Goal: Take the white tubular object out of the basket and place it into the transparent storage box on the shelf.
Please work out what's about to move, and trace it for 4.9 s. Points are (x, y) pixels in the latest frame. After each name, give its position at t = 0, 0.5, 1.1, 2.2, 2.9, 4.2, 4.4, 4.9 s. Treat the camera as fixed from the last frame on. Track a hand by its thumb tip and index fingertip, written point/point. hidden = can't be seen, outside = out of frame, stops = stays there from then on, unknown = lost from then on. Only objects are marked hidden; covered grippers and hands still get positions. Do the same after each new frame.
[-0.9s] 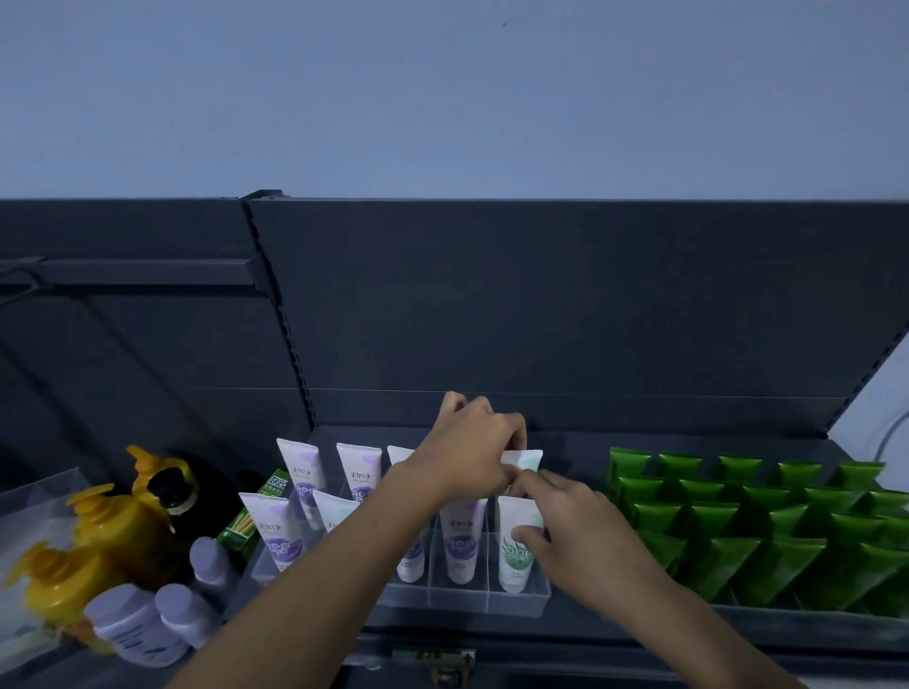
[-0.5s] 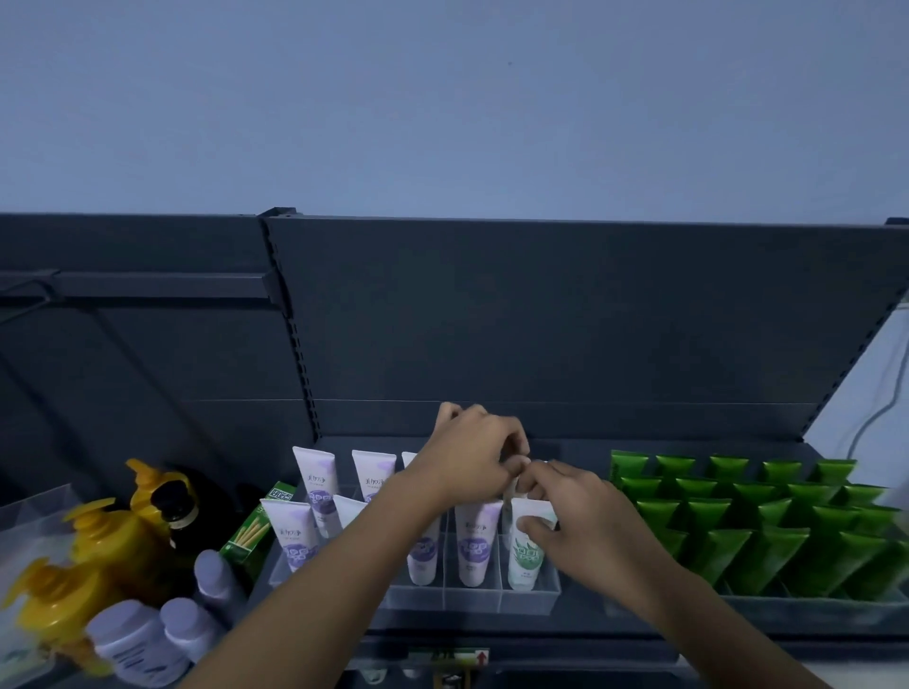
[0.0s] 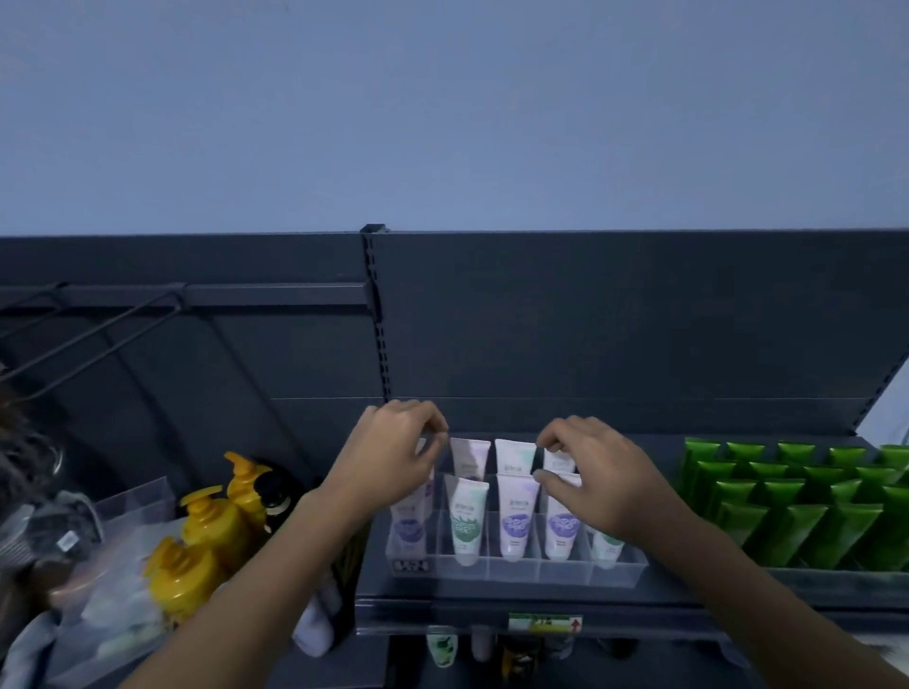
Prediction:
white tube with green label: (603, 471) (597, 470) hidden (606, 472) hidden (626, 481) stops
left hand: (442, 430)/(442, 431) (416, 485)/(415, 476) (452, 445)/(450, 451) (562, 438)/(576, 434) (710, 433)/(708, 430) (876, 476)/(857, 471) (864, 475)/(855, 476) (893, 464)/(875, 459)
right hand: (534, 468)/(539, 445) (455, 487)/(456, 470) (518, 449)/(520, 440) (613, 459)/(614, 453) (807, 430)/(804, 420) outside/(901, 486) (901, 491)/(896, 489) outside

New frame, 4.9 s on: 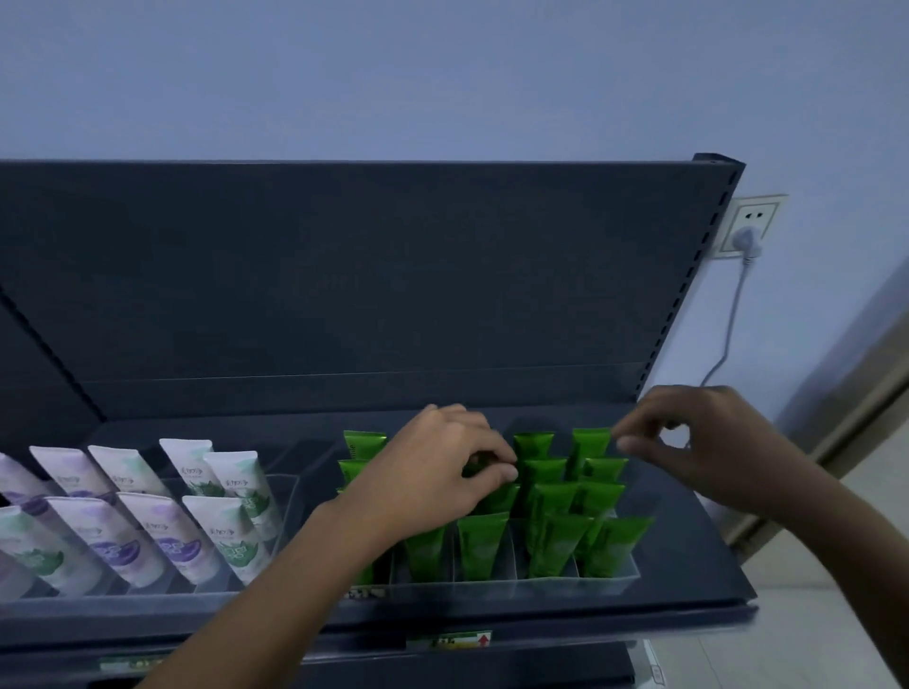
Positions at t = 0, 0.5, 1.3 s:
left hand: (518, 463)/(519, 454) (579, 478)/(575, 470) (563, 470)/(561, 463)
right hand: (620, 448)/(620, 448) (612, 494)/(605, 485) (623, 492)/(617, 482)

